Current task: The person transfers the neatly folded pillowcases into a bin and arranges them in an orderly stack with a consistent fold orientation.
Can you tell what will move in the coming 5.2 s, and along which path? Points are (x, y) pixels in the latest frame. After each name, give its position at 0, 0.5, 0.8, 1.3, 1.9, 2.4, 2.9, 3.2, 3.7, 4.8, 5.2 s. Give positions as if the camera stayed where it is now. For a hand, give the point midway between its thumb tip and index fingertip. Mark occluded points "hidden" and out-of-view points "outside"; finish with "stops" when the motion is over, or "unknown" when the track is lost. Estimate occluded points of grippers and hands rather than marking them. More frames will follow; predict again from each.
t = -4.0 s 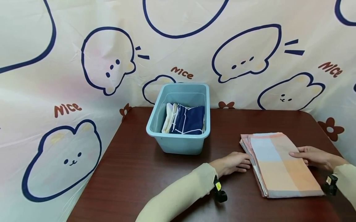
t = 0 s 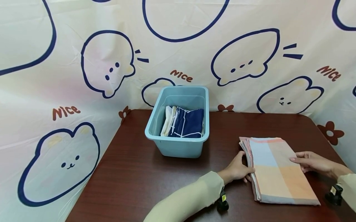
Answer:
folded pastel plaid pillowcase: (276, 168) (275, 167) (272, 165) (271, 166) (268, 164) (266, 162) (265, 158) (263, 155) (262, 151) (256, 139) (252, 137)
left hand: (248, 162) (248, 160) (244, 157) (243, 157) (240, 154) (238, 153) (237, 148) (237, 145) (235, 141) (228, 127) (224, 125)
right hand: (286, 159) (286, 160) (285, 159) (284, 160) (279, 156) (275, 152) (275, 149) (273, 147) (271, 142) (267, 131) (263, 129)

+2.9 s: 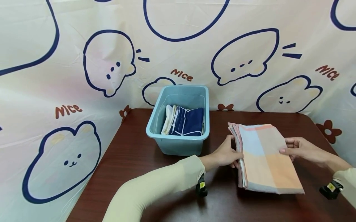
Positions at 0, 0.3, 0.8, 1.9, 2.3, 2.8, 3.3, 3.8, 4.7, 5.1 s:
folded pastel plaid pillowcase: (264, 156) (262, 153) (261, 149) (256, 137) (252, 135) (245, 131) (237, 128) (225, 123) (208, 117) (201, 115)
left hand: (237, 146) (237, 143) (235, 139) (228, 125) (224, 123) (217, 119) (209, 115) (199, 109) (184, 103) (178, 100)
right hand: (274, 147) (272, 145) (271, 141) (266, 129) (262, 127) (255, 123) (247, 120) (237, 114) (220, 107) (213, 106)

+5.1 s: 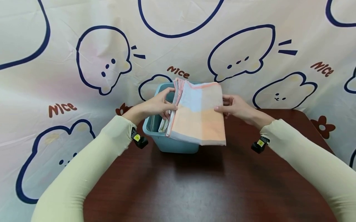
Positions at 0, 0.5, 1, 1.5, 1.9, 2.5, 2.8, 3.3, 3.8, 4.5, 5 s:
folded pastel plaid pillowcase: (197, 112) (189, 108) (183, 103) (178, 100) (177, 101) (178, 104) (179, 106) (179, 110) (178, 112) stops
left hand: (174, 98) (167, 94) (163, 89) (158, 85) (158, 85) (160, 91) (161, 95) (161, 98) (160, 101) (161, 103) (160, 104)
right hand: (210, 103) (202, 99) (196, 96) (192, 92) (190, 93) (191, 98) (191, 100) (191, 104) (190, 106) (192, 109) (191, 109)

